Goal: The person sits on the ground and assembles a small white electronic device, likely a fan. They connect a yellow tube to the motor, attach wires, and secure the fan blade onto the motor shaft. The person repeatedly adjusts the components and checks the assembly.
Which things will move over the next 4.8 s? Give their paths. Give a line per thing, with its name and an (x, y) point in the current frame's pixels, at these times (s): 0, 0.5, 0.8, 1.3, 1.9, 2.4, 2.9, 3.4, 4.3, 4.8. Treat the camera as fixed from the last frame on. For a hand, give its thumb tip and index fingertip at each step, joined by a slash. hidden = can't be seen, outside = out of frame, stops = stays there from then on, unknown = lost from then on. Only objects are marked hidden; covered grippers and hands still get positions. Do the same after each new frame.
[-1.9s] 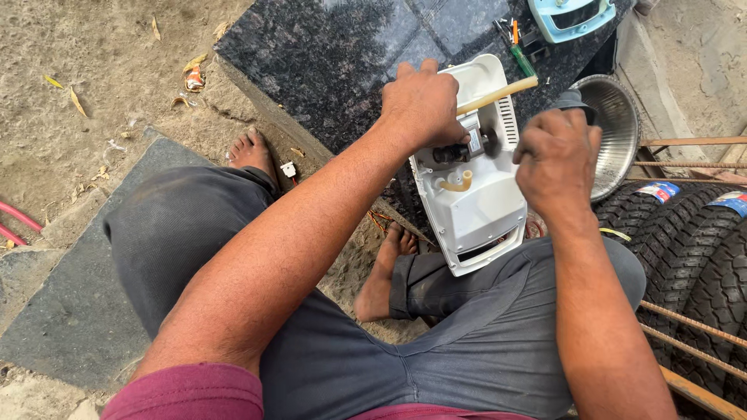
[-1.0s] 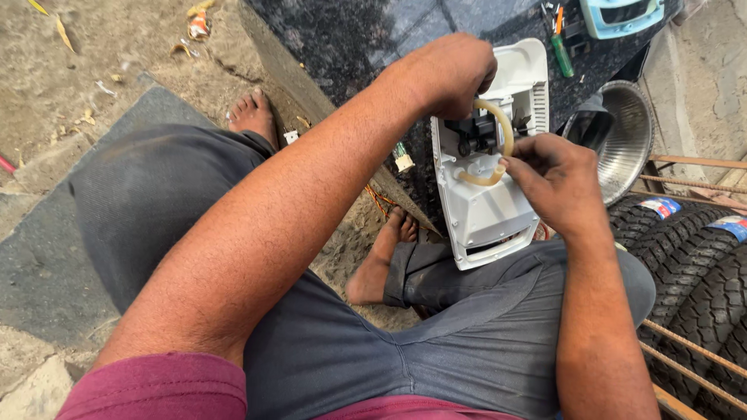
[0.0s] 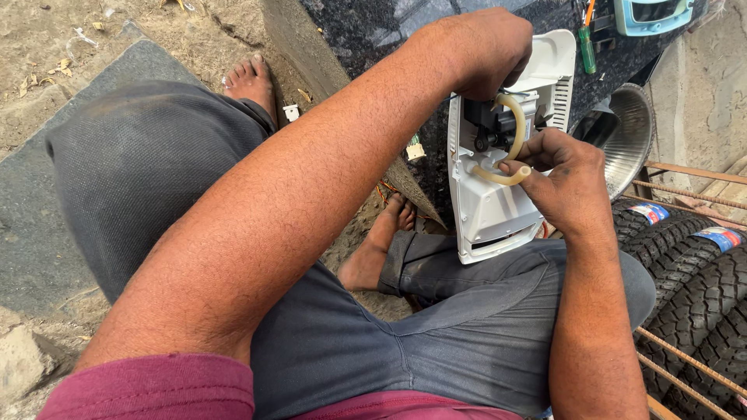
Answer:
long yellow rubber tube: (519, 124) (523, 123) (521, 126) (520, 126) (518, 128) (539, 126) (555, 106) (555, 106) (560, 107) (551, 112)
left hand: (478, 86)/(500, 83) (482, 87)/(500, 80) (482, 97)/(503, 79) (489, 101)/(507, 73) (487, 101)/(506, 75) (475, 94)/(502, 80) (471, 97)/(500, 80) (457, 87)/(495, 83) (455, 113)/(502, 84) (449, 139)/(523, 86)
right hand: (501, 167)/(518, 156) (502, 167)/(519, 155) (498, 171)/(512, 160) (496, 171)/(510, 166) (495, 171)/(509, 166) (516, 162)/(532, 147) (519, 154)/(550, 124) (501, 154)/(533, 131) (512, 155)/(534, 132) (522, 156)/(539, 120)

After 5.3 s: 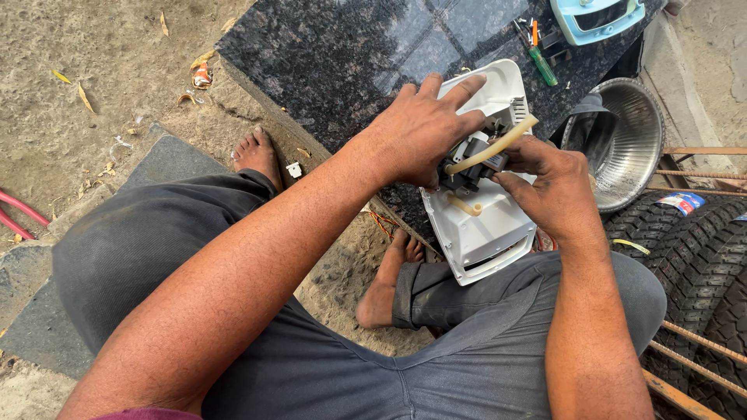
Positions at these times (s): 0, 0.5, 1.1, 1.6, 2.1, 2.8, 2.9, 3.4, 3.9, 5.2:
motor with black fan and wires: (473, 160) (475, 156) (475, 153) (471, 153) (470, 154) (474, 153) (476, 154) (476, 155) (481, 157) (491, 147)
long yellow rubber tube: (495, 148) (497, 144) (499, 136) (497, 128) (492, 135) (493, 135) (497, 135) (500, 140) (517, 159) (511, 191)
left hand: (421, 186)/(474, 125) (425, 190)/(478, 121) (424, 175)/(484, 120) (431, 167)/(486, 87) (429, 173)/(471, 120) (426, 163)/(450, 137) (427, 161)/(450, 140) (433, 153)/(459, 132) (445, 172)/(458, 132) (472, 118)/(486, 69)
right hand: (497, 178)/(499, 143) (503, 167)/(515, 136) (493, 174)/(513, 138) (488, 167)/(468, 130) (494, 175)/(470, 130) (503, 150)/(501, 161) (502, 151)/(499, 163) (498, 151)/(490, 157) (479, 158)/(490, 148) (473, 167)/(502, 118)

